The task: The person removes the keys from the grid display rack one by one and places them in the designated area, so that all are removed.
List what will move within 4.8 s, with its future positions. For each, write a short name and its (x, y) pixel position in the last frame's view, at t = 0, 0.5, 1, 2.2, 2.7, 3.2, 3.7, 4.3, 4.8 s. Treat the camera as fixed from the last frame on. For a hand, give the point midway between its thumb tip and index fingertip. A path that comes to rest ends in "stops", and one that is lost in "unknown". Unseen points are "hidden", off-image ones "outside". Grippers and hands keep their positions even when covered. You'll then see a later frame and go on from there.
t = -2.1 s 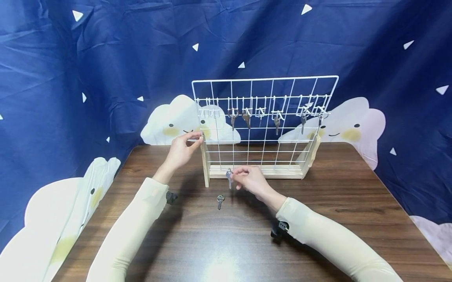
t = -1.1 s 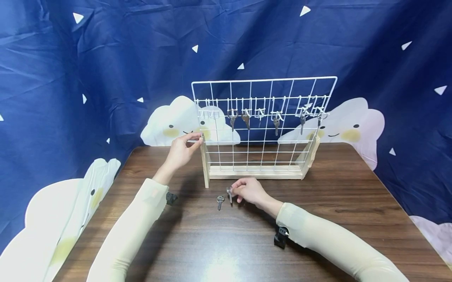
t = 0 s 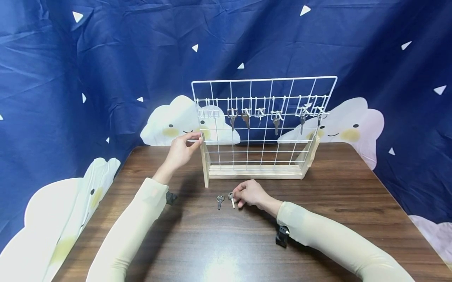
right hand: (239, 195) (239, 195) (240, 190) (239, 174) (239, 166) (240, 159) (240, 152) (240, 143) (239, 134)

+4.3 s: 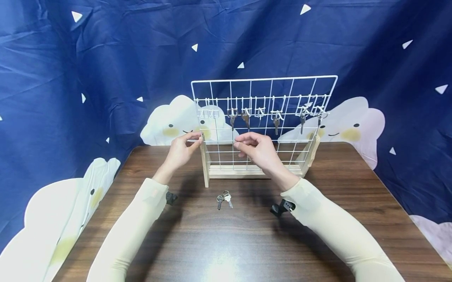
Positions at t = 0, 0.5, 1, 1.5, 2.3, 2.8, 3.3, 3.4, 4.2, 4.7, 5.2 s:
right hand: (240, 142) (239, 134) (238, 127) (238, 126) (236, 124) (236, 122) (236, 121) (237, 121) (240, 124) stops

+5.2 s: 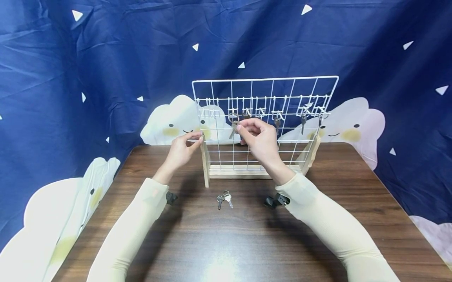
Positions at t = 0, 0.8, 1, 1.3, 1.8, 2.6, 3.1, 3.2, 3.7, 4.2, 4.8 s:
silver key with ring: (234, 129) (233, 145) (233, 149) (232, 153) (234, 162) (237, 177) (239, 184) (239, 185) (239, 192) (241, 196) (241, 199)
right hand: (243, 126) (240, 141) (241, 145) (240, 149) (241, 158) (243, 173) (246, 180) (246, 181) (246, 189) (247, 194) (248, 196)

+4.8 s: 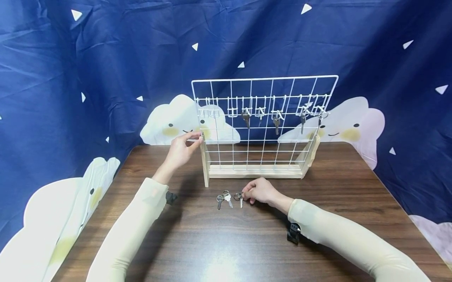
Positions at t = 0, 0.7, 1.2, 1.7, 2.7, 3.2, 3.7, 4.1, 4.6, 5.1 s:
right hand: (248, 195) (250, 194) (251, 190) (251, 185) (252, 172) (252, 163) (253, 154) (252, 145) (253, 133) (253, 125)

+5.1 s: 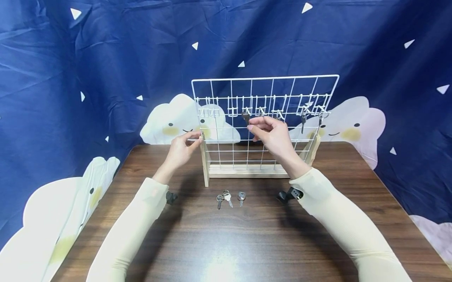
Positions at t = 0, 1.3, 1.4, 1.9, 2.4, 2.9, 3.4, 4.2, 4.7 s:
large-headed silver key with ring: (246, 118) (245, 118) (244, 118) (244, 122) (244, 122) (245, 123) (246, 126) (249, 127) (250, 128)

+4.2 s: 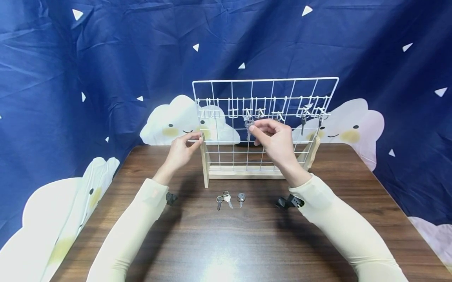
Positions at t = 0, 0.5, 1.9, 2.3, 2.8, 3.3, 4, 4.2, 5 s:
large-headed silver key with ring: (249, 128) (251, 129) (251, 153) (252, 161) (252, 169) (255, 177) (254, 187) (253, 190) (252, 198)
right hand: (256, 127) (258, 127) (258, 152) (259, 159) (259, 168) (262, 174) (261, 185) (260, 188) (260, 195)

